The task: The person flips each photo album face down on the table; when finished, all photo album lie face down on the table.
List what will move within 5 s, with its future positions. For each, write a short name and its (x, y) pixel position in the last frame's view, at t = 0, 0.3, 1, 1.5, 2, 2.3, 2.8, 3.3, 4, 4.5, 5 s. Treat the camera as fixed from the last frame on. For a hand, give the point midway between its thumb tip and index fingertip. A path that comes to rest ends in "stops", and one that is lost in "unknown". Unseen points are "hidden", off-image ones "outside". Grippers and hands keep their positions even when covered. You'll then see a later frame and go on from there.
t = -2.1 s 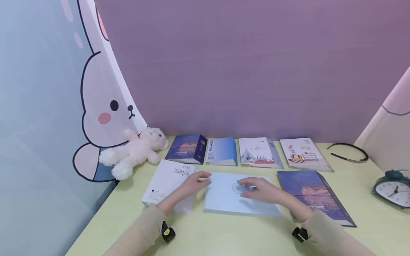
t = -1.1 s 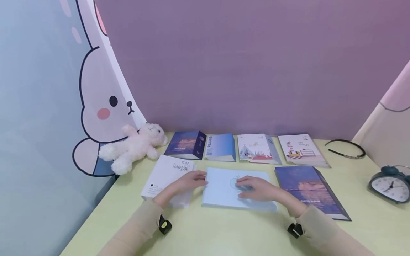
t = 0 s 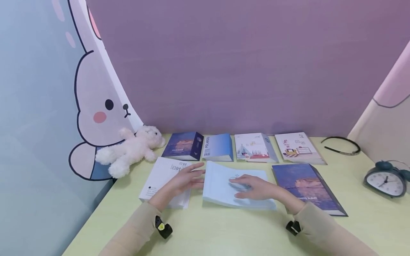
pale blue photo album: (238, 187) (238, 187) (239, 185) (237, 184) (238, 179) (238, 176) (237, 163) (233, 160) (234, 175) (235, 180) (235, 184)
left hand: (201, 169) (203, 168) (211, 165) (213, 161) (219, 160) (221, 162) (222, 166) (217, 168) (213, 177) (213, 181) (212, 182)
right hand: (231, 189) (229, 187) (226, 176) (221, 164) (225, 155) (231, 155) (239, 144) (246, 140) (256, 157) (260, 167) (262, 176)

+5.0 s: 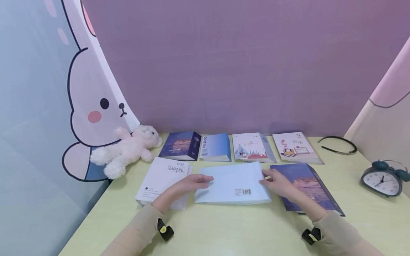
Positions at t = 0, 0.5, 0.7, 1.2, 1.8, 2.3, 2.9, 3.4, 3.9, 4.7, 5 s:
left hand: (210, 182) (212, 181) (212, 180) (213, 179) (211, 178) (200, 173) (174, 165) (151, 162) (148, 169) (148, 175) (146, 172)
right hand: (260, 176) (262, 185) (261, 184) (257, 182) (255, 177) (240, 168) (208, 170) (187, 174) (174, 180) (177, 185) (176, 186)

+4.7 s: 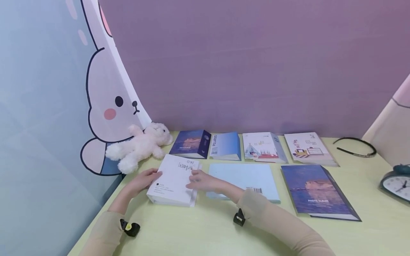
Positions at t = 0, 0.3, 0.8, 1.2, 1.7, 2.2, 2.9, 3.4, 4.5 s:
white photo album with black lettering: (174, 179) (173, 178) (170, 176) (166, 173) (165, 171) (166, 169) (168, 170) (174, 171) (176, 179)
left hand: (159, 172) (157, 168) (154, 163) (151, 158) (150, 157) (153, 154) (161, 160) (164, 173) (163, 178)
right hand: (186, 182) (185, 183) (177, 181) (173, 178) (170, 173) (170, 162) (174, 164) (181, 164) (186, 181)

